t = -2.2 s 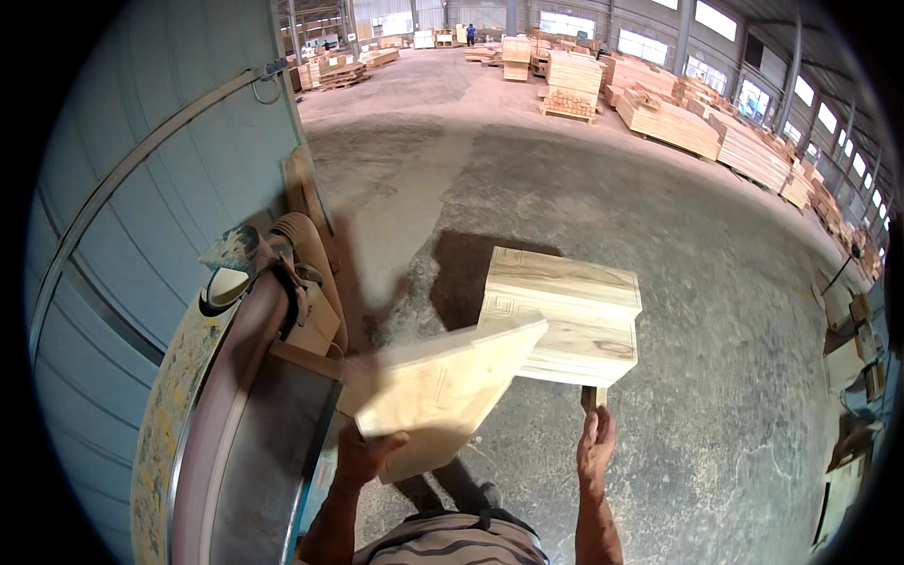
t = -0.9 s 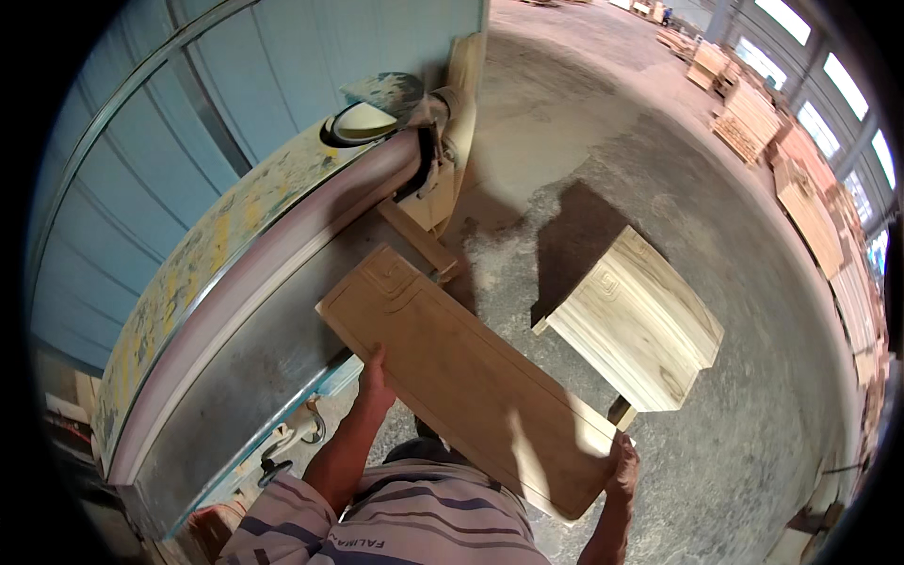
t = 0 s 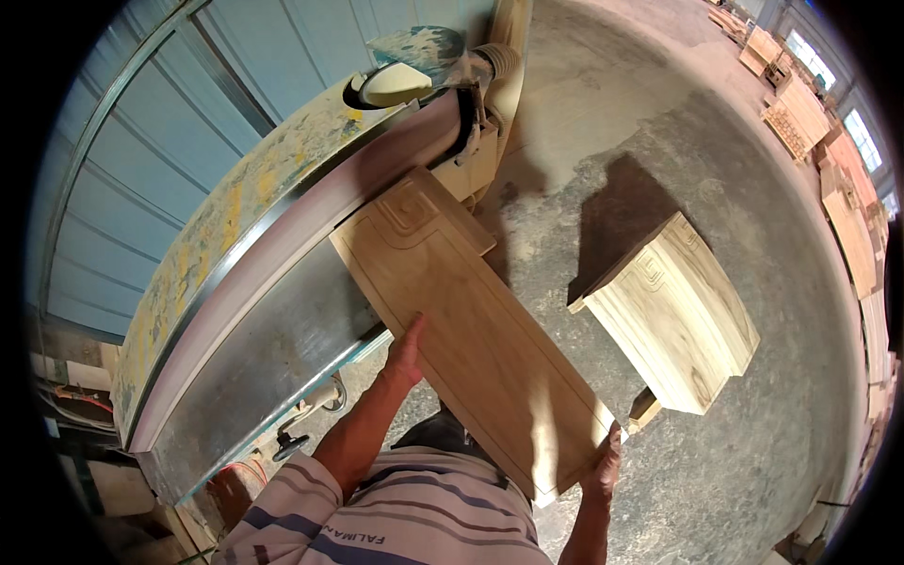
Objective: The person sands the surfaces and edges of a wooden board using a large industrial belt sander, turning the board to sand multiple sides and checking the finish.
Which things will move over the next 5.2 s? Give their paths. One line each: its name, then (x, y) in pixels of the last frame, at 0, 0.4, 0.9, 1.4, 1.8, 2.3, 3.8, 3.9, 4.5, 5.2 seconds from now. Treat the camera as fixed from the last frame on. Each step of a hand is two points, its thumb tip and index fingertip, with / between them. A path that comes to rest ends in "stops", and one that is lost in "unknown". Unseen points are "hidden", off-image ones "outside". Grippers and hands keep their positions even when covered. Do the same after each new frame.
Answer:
carved wooden board: (470, 343) (461, 331) (474, 346) (475, 339) (480, 340) (506, 266) (552, 407) (543, 397) (569, 344) (467, 316)
left hand: (422, 316)/(430, 314) (413, 308)/(421, 307) (403, 308)/(421, 308) (405, 302)/(422, 301) (401, 307)/(424, 300) (422, 282)/(433, 244) (503, 397)/(512, 371) (505, 397)/(513, 371) (514, 359)/(516, 335) (353, 309)/(377, 281)
right hand: (624, 432)/(604, 413) (616, 426)/(599, 411) (605, 432)/(589, 420) (600, 424)/(590, 414) (622, 427)/(597, 429) (608, 433)/(593, 424) (624, 444)/(663, 431) (634, 446)/(673, 435) (577, 455)/(565, 458) (634, 438)/(607, 422)

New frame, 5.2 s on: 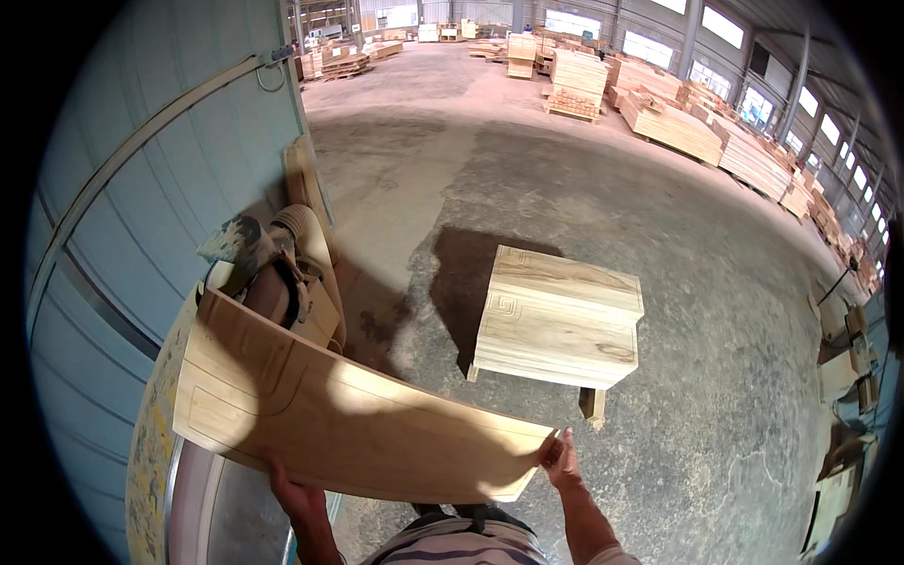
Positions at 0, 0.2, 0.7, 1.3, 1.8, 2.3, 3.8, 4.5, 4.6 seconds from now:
carved wooden board: (353, 427) (362, 438) (405, 467) (387, 446) (384, 441) (387, 442) (493, 397) (541, 379) (544, 374)
left hand: (265, 456)/(274, 431) (268, 465)/(280, 441) (314, 470)/(328, 459) (345, 450)/(356, 447) (335, 448)/(347, 442) (321, 445)/(338, 434) (350, 287)/(348, 277) (395, 308)/(391, 309) (405, 309)/(401, 311)
right hand: (572, 430)/(543, 436) (577, 420)/(557, 427) (598, 435)/(578, 431) (549, 431)/(534, 426) (544, 448)/(533, 439) (522, 445)/(515, 442) (621, 458)/(602, 465) (666, 416)/(650, 427) (665, 408)/(651, 417)

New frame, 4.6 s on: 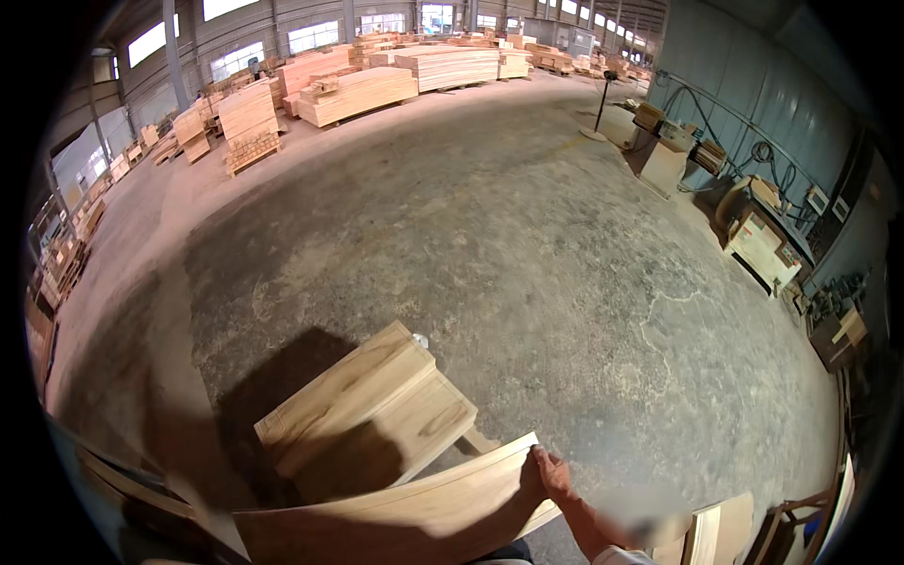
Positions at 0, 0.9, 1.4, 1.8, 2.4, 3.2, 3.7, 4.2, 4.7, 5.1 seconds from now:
carved wooden board: (403, 520) (416, 502) (408, 492) (395, 480) (399, 464) (394, 456) stops
left hand: outside/(263, 563) outside outside (324, 543)/(332, 548) (328, 550)/(332, 553) (319, 535)/(325, 545) (314, 545)/(301, 551) (365, 557)/(378, 548) (334, 542)/(339, 542) outside
right hand: (540, 449)/(534, 460) (509, 401)/(514, 406) (505, 390)/(509, 393) (485, 379)/(489, 382) (486, 414)/(495, 418) (474, 412)/(486, 410) (469, 413)/(483, 408) (465, 482)/(475, 484) (474, 482)/(482, 487) (448, 488)/(457, 492)

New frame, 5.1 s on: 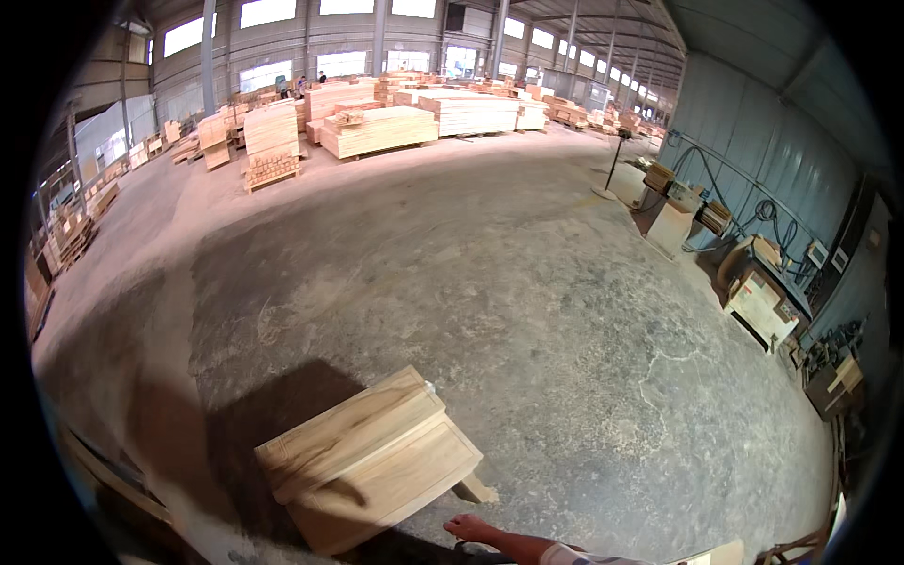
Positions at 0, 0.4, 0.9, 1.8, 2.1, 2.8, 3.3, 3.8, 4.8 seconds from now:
right hand: (443, 525)/(451, 529) (475, 526)/(485, 531) (517, 529)/(521, 528) (481, 550)/(488, 549) (499, 554)/(503, 551) outside outside outside unknown

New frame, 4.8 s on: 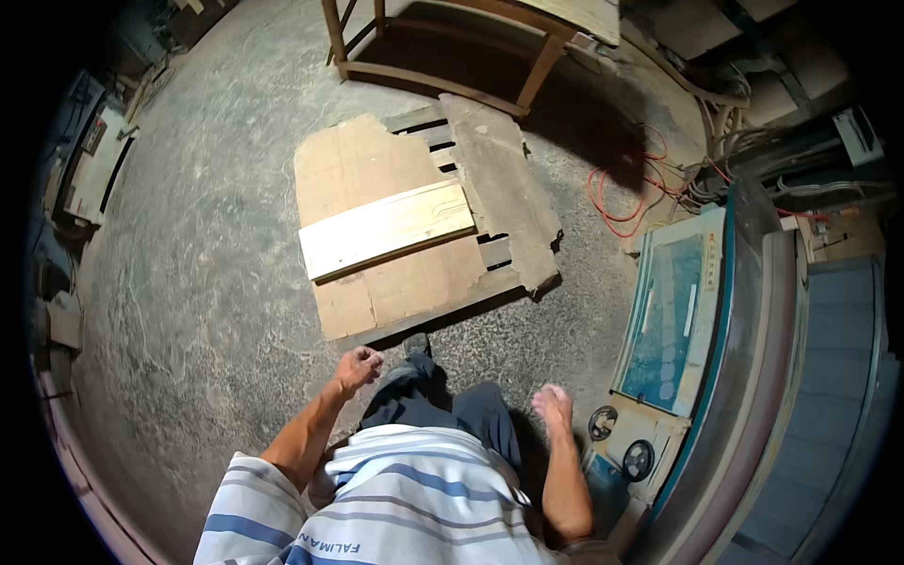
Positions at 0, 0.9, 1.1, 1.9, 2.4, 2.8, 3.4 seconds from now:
carved wooden board with knot: (387, 229) (387, 229) (387, 229) (383, 234) (383, 231) (375, 232) (322, 248)
left hand: (381, 357)/(377, 362) (431, 367)/(413, 362) (436, 362)/(418, 356) (449, 354)/(434, 345) (446, 348)/(432, 341) (448, 359)/(436, 353) (390, 406)/(399, 407)
right hand: (546, 389)/(543, 386) (493, 241)/(493, 244) (485, 240)/(489, 242) (462, 207)/(472, 211) (469, 207)/(470, 212) (459, 229)/(460, 231) (376, 240)/(385, 243)

